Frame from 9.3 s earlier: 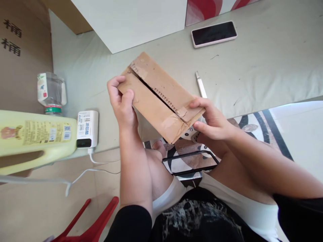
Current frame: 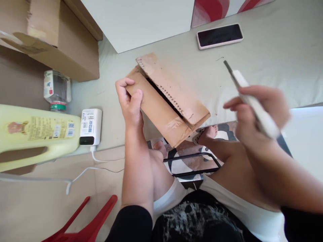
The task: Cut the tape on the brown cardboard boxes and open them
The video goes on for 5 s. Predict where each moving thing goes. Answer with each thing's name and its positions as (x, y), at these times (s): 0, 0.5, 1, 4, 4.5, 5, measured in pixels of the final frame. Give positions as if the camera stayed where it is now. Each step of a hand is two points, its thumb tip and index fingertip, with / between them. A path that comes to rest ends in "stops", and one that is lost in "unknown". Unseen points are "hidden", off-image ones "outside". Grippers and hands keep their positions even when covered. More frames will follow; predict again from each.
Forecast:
brown cardboard box: (166, 101) (152, 102) (166, 92) (176, 98) (159, 85) (178, 105)
white utility knife: (254, 104) (216, 88) (214, 88) stops
left hand: (140, 91)/(131, 85) (123, 92)/(115, 90) (121, 86)/(134, 89) unknown
right hand: (225, 106)/(226, 88) (204, 103)/(203, 97) (203, 115)/(193, 95) (236, 82)/(226, 93) unknown

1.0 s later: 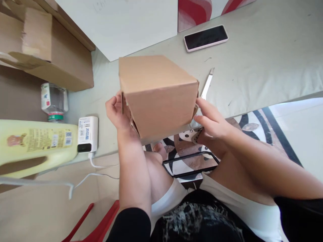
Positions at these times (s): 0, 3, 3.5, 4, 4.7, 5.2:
brown cardboard box: (158, 95) (167, 101) (152, 89) (170, 108) (159, 80) outside
right hand: (192, 117)/(181, 98) (218, 84)/(213, 94) unknown

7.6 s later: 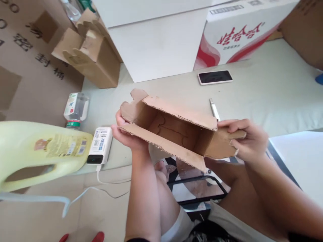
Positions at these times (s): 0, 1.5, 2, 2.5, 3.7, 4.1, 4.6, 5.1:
brown cardboard box: (174, 131) (174, 103) (193, 106) (176, 125) (180, 121) (182, 117) (185, 119) (186, 120)
white utility knife: (215, 112) (215, 112) (215, 112) (215, 112) (218, 110) (272, 100) (307, 135) (304, 151)
right hand: (225, 137)/(228, 136) (235, 127)/(213, 112) (236, 127)/(224, 111) (220, 141)/(207, 132) (225, 120)/(218, 116) (265, 129)/(271, 103) outside/(301, 137) (301, 156)/(281, 154)

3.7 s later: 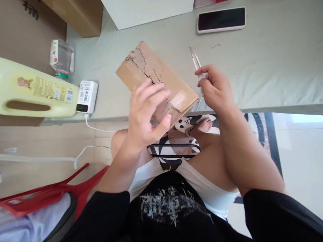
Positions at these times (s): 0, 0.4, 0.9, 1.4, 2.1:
brown cardboard box: (156, 82) (163, 78) (165, 80) stops
white utility knife: (199, 70) (247, 45) (264, 95) (245, 109) hidden
left hand: (169, 117)/(171, 97) (191, 109)/(188, 91) (194, 118)/(183, 108) (200, 119)/(184, 104) (194, 120)/(178, 97)
right hand: (200, 81)/(193, 76) (216, 83)/(238, 47) (270, 88)/(250, 93) (229, 109)/(215, 108) unknown

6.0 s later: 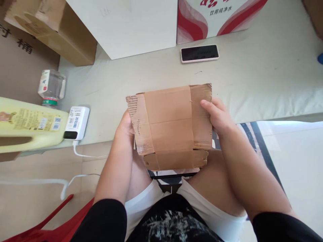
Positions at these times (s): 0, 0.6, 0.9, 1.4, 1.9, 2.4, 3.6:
brown cardboard box: (171, 126) (175, 117) (164, 88) (152, 97) (322, 33) outside hidden
left hand: (145, 103)/(145, 107) (152, 107)/(151, 104) (122, 87)/(129, 87) (106, 82)/(121, 84) (108, 89)/(118, 90) (111, 85)/(120, 88) (77, 98)/(75, 105)
right hand: (198, 101)/(193, 104) (202, 96)/(207, 86) (228, 83)/(216, 90) (187, 105)/(189, 108) (299, 97)/outside (271, 27)/(271, 26) (53, 48)/(45, 43)

